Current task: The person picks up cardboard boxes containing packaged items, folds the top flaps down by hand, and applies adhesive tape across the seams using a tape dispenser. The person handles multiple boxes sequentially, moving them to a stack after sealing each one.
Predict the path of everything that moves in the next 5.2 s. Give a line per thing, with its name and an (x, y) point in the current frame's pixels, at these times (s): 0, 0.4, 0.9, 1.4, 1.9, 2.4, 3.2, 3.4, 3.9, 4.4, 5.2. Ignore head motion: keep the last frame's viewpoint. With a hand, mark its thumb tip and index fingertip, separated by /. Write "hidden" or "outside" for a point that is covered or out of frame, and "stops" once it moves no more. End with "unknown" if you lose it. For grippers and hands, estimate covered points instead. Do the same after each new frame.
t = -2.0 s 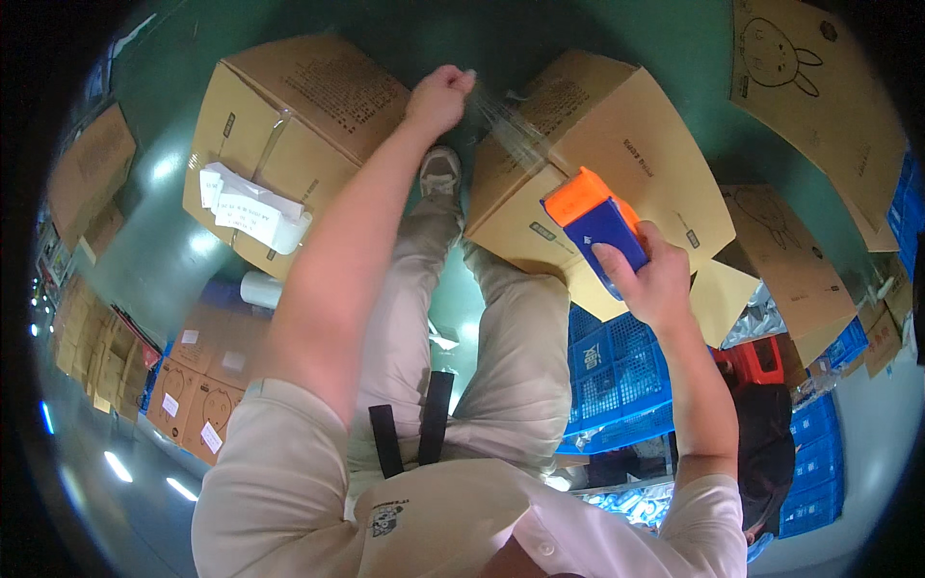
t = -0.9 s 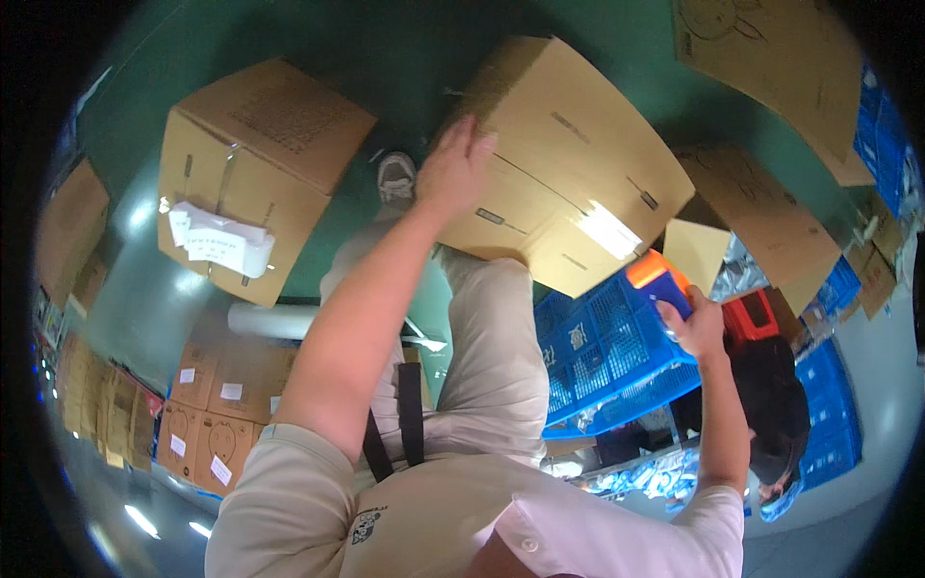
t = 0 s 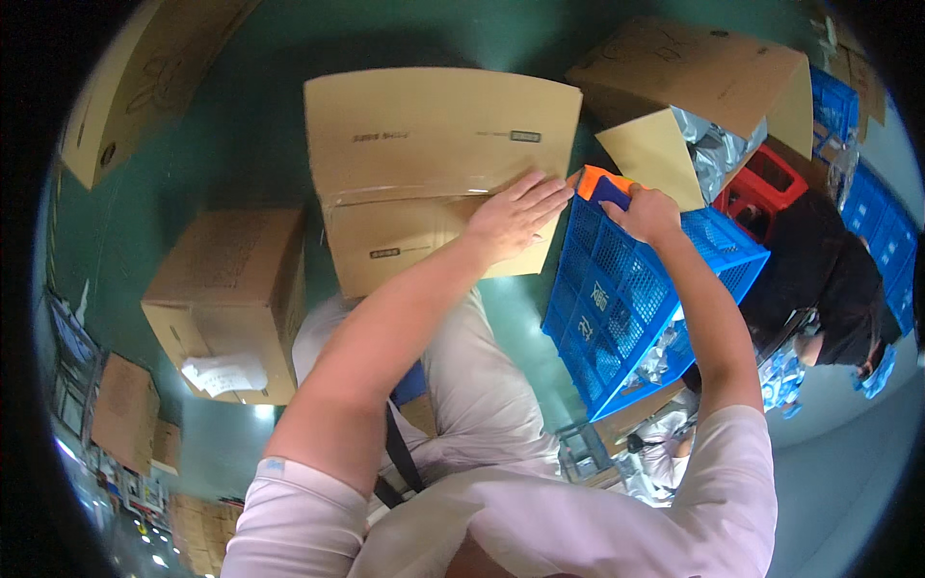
orange and blue tape dispenser: (607, 189) (619, 203) (564, 208) (509, 347) (571, 347) (614, 350) (357, 361) (286, 268) (368, 179) (322, 193) hidden
cardboard box with rabbit print: (437, 173) (429, 155) stops
left hand: (538, 232)/(564, 193) (555, 227)/(565, 186) (508, 173)/(516, 155) (349, 284)/(349, 252) (319, 464)/(316, 452) (260, 427)/(254, 408) unknown
right hand: (608, 205)/(635, 198) (619, 221)/(638, 216) (552, 211)/(569, 226) (509, 341)/(517, 354) (570, 348)/(581, 344) (621, 353)/(618, 350) (334, 368)/(414, 381) (251, 273)/(340, 308) (355, 181)/(410, 216) (299, 201)/(363, 237) unknown

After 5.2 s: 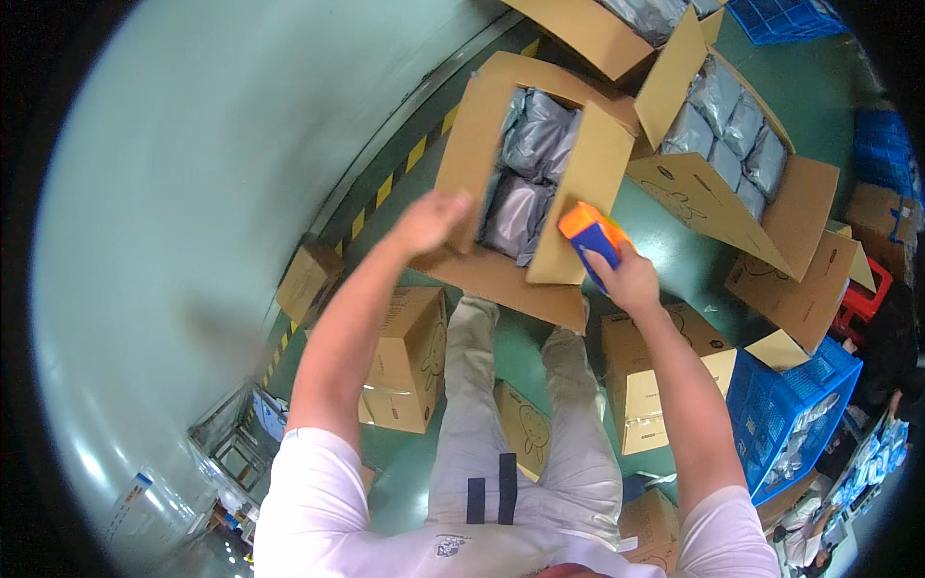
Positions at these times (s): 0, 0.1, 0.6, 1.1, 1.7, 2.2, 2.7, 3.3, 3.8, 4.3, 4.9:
orange and blue tape dispenser: (594, 240) (578, 226) (598, 208) (556, 226) (562, 218) (560, 219) (567, 233) (566, 66) (534, 86) (535, 83) (571, 197)
cardboard box of gray packets: (532, 181) (533, 178) (548, 167) (542, 166) (536, 166) (532, 166) (528, 180) (529, 189) (529, 185) (528, 187) (536, 178)
left hand: (465, 198)/(456, 201) (497, 248)/(475, 206) (510, 222)/(506, 203) (501, 106)/(483, 73) (509, 90)/(496, 82) (479, 27)/(487, 38) (535, 169)/(548, 138) (529, 196)/(539, 169) (525, 183)/(539, 162) (526, 185)/(536, 170) (521, 179)/(538, 168)
right hand: (588, 255)/(617, 256) (561, 238)/(592, 241) (592, 200)/(622, 214) (532, 236)/(567, 243) (553, 224)/(582, 234) (554, 226)/(580, 235) (559, 252)/(584, 244) (549, 92)/(580, 83) (529, 82)/(555, 81) (532, 82)/(560, 85) (582, 209)/(592, 195)

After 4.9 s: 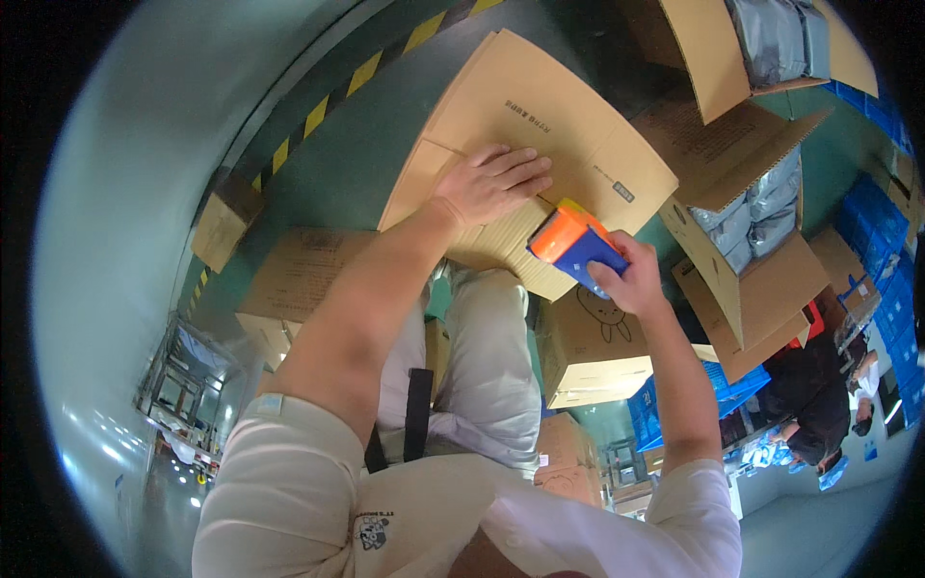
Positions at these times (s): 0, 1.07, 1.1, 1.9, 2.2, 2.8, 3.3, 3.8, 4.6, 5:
orange and blue tape dispenser: (578, 246) (564, 235) (558, 231) (496, 198) (491, 200) (485, 199) (612, 273) (658, 305) (628, 266) (653, 304)
cardboard box of gray packets: (528, 166) (520, 165) (520, 165) (520, 165) (520, 165) (525, 170) (530, 182) (535, 179) (516, 170) (505, 157)
left hand: (518, 189)/(543, 178) (478, 168)/(488, 179) (458, 158)/(470, 169) (382, 75)/(381, 87) (433, 106)/(421, 110) (585, 99)/(577, 81) (573, 98)/(565, 75) (628, 165)/(634, 123) (597, 260)/(628, 239) (577, 264)/(605, 248)
right hand: (589, 274)/(602, 250) (568, 257)/(585, 236) (562, 254)/(580, 233) (494, 216)/(526, 202) (495, 219)/(524, 205) (485, 214)/(522, 205) (616, 294)/(638, 276) (659, 318)/(674, 306) (630, 275)/(642, 265) (654, 314)/(665, 306)

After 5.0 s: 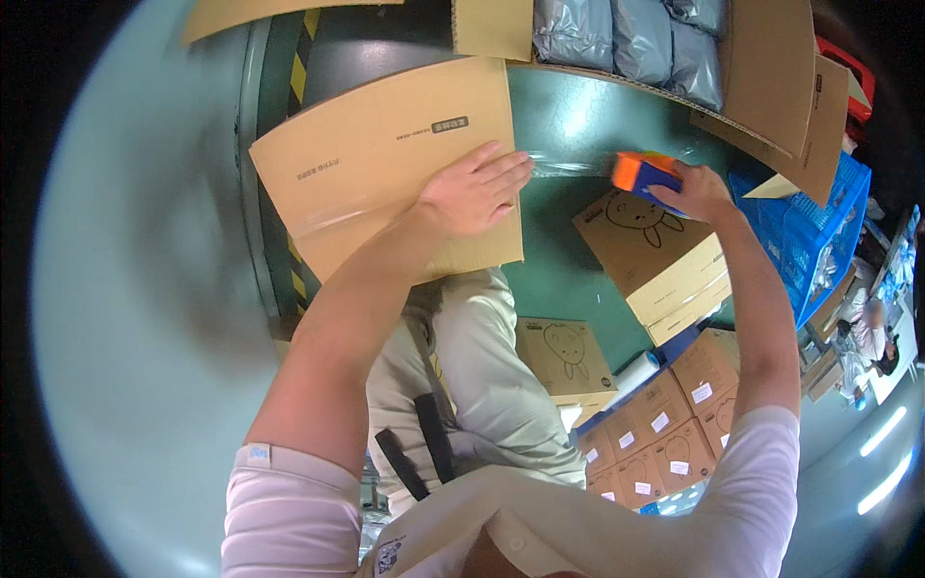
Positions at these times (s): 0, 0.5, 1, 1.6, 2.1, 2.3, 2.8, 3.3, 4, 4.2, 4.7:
orange and blue tape dispenser: (650, 179) (595, 153) (569, 169) (595, 333) (806, 101) (702, 44) (750, 12) (705, 44) (718, 72) (723, 70) outside
cardboard box of gray packets: (636, 43) (636, 43) (636, 43) (636, 43) (666, 7) outside outside outside outside outside outside
left hand: (510, 210)/(527, 171) (531, 210)/(505, 174) (533, 195)/(508, 175) (499, 90)/(472, 51) (681, 68)/(624, 39) (675, 137)/(626, 62) (631, 17)/outside outside outside (634, 3)/outside (638, 4)/outside
right hand: (653, 190)/(670, 170) (583, 157)/(604, 155) (549, 169)/(564, 164) (611, 327)/(605, 335) (817, 113)/(806, 112) (692, 54)/(700, 55) (758, 15)/(764, 32) (702, 59)/(716, 59) (719, 99)/(728, 78) (728, 99)/(737, 79) outside

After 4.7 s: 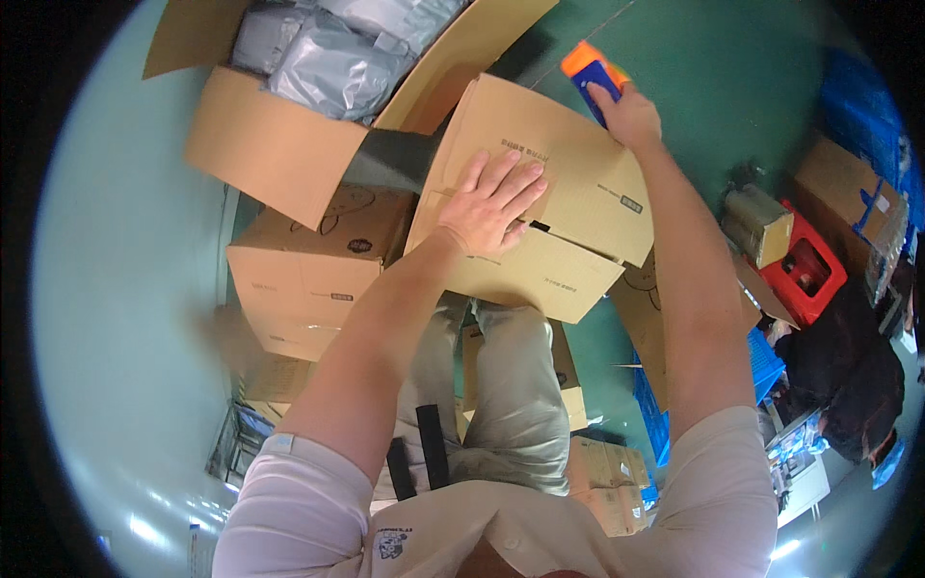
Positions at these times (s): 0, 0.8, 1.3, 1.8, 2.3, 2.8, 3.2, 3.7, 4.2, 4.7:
orange and blue tape dispenser: (597, 79) (617, 89) (615, 224) (572, 263) (572, 261) (573, 259) (607, 286) (603, 289) (584, 258) (586, 262)
cardboard box of gray packets: (532, 199) (528, 197) (524, 196) (524, 191) (510, 196) (510, 196) (510, 196) (523, 195) (521, 197) (544, 190)
left hand: (523, 222)/(540, 179) (512, 221)/(534, 207) (515, 215)/(538, 203) (524, 219)/(532, 205) (532, 236)/(534, 247) (480, 199)/(485, 212) (486, 242)/(485, 237) (510, 208)/(521, 196) (510, 188)/(523, 160) (560, 123)/(560, 93)
right hand: (591, 83)/(622, 92) (588, 98)/(624, 107) (636, 241)/(633, 222) (581, 285)/(593, 253) (580, 284)/(595, 259) (580, 283)/(595, 258) (612, 305)/(625, 278) (609, 312)/(621, 282) (593, 280)/(609, 254) (595, 284)/(606, 252)

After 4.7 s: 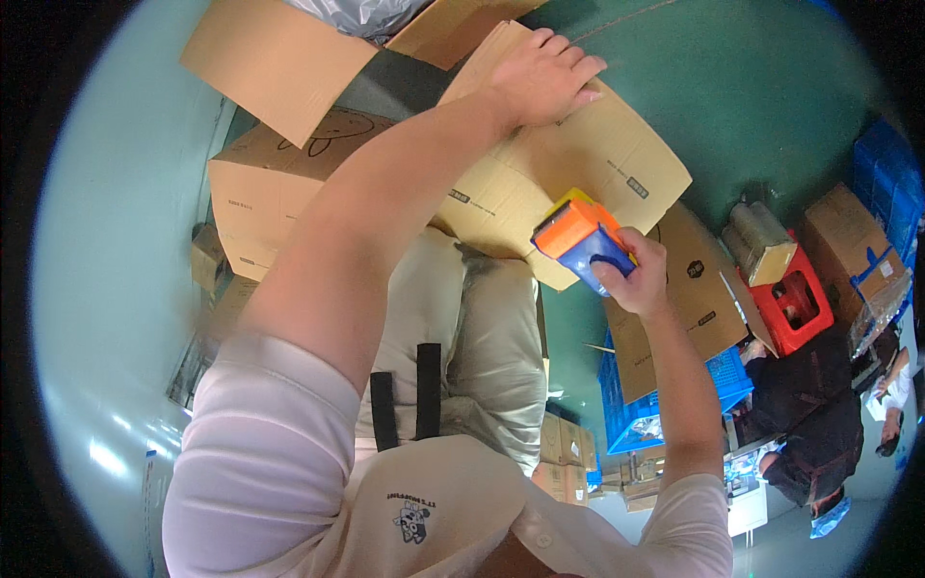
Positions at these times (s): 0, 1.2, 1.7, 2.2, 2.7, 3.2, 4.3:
orange and blue tape dispenser: (584, 240) (564, 229) (570, 223) (564, 225) (537, 197) (514, 184) (475, 166)
cardboard box of gray packets: (556, 156) (536, 155) stops
left hand: (591, 92)/(598, 62) (521, 214)/(530, 215) (524, 191)/(522, 193) (498, 167)/(489, 162) (387, 86)/(372, 92) (367, 106)/(361, 109) (398, 86)/(389, 67)
right hand: (589, 266)/(608, 235) (570, 260)/(592, 232) (574, 256)/(593, 226) (568, 261)/(589, 221) (541, 245)/(570, 210) (521, 223)/(548, 194) (471, 197)/(510, 172)

